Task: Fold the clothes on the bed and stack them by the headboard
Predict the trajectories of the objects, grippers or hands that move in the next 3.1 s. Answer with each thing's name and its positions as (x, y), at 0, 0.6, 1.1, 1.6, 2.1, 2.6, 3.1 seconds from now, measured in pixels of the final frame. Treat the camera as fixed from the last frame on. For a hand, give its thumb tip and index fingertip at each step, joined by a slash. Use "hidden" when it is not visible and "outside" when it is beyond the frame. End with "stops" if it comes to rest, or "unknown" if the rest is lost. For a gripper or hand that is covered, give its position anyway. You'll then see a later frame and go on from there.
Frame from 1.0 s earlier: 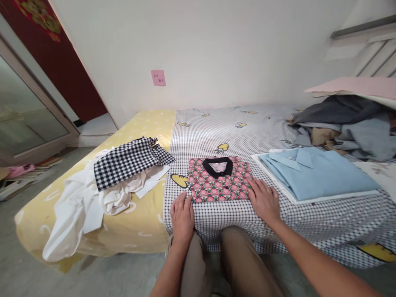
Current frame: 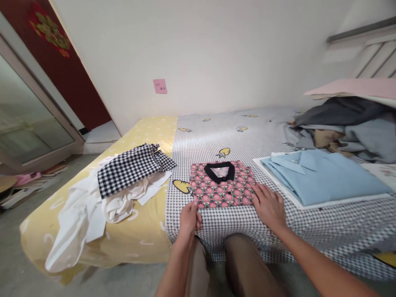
pink patterned shirt with black collar: (222, 186) (222, 186) (222, 186) (222, 183) (224, 184) (222, 193) (216, 201)
left hand: (199, 198)/(200, 208) (199, 199)/(199, 209) (200, 198)/(200, 209) (201, 196)/(199, 206) (203, 193)/(198, 207) (205, 210)/(200, 222) unknown
right hand: (254, 194)/(251, 185) (254, 194)/(251, 183) (254, 193)/(251, 183) (286, 186)/(276, 181) (240, 227)/(230, 223) (251, 216)/(234, 201) (233, 206)/(227, 196)

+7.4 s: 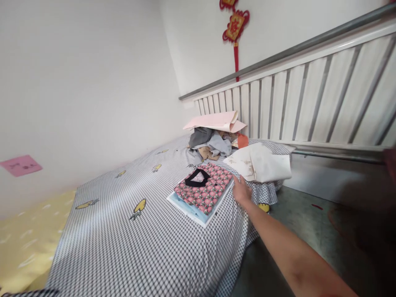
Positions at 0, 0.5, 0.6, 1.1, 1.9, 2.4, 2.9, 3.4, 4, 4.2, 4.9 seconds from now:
black and white checkered garment: (31, 294) (31, 294) (31, 294) (31, 294) (31, 294) (31, 294) (31, 294) (31, 294) (31, 294) (31, 294) outside
right hand: (236, 184)/(233, 174) (206, 181)/(205, 173) (196, 187)/(193, 179) (155, 254)/(154, 241) (156, 256)/(157, 243) stops

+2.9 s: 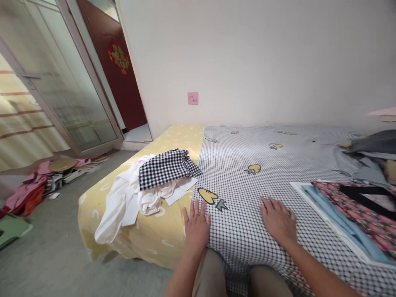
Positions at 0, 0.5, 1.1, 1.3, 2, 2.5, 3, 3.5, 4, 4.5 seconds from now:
black and white checkered garment: (167, 167) (167, 167) (167, 167) (167, 167) (166, 169) (182, 170) (223, 204) (215, 192) (213, 194) (212, 196)
left hand: (208, 214)/(204, 202) (208, 218)/(204, 205) (211, 221)/(204, 207) (210, 221)/(204, 207) (150, 186)/(155, 187) (216, 186)/(214, 196) (243, 253)/(241, 260) (224, 202)/(218, 210) (204, 195)/(201, 201) (196, 204)/(178, 200)

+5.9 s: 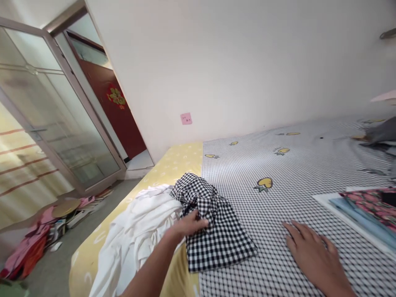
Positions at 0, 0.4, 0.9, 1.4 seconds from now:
left hand: (206, 211)/(200, 204) (217, 250)/(216, 227) (199, 203)/(203, 195) (154, 202)/(146, 192)

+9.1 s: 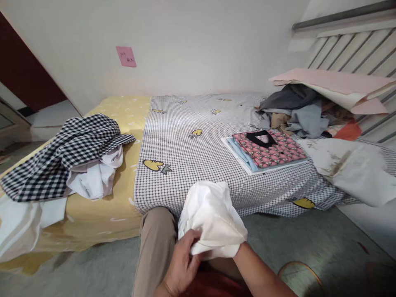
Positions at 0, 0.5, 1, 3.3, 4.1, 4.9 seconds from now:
white long-sleeved shirt: (210, 219) (213, 240) (202, 232) (198, 203) (171, 57) (107, 125)
left hand: (200, 250)/(203, 240) (183, 228)/(195, 230) (180, 228)/(192, 222) (157, 241)/(167, 216) unknown

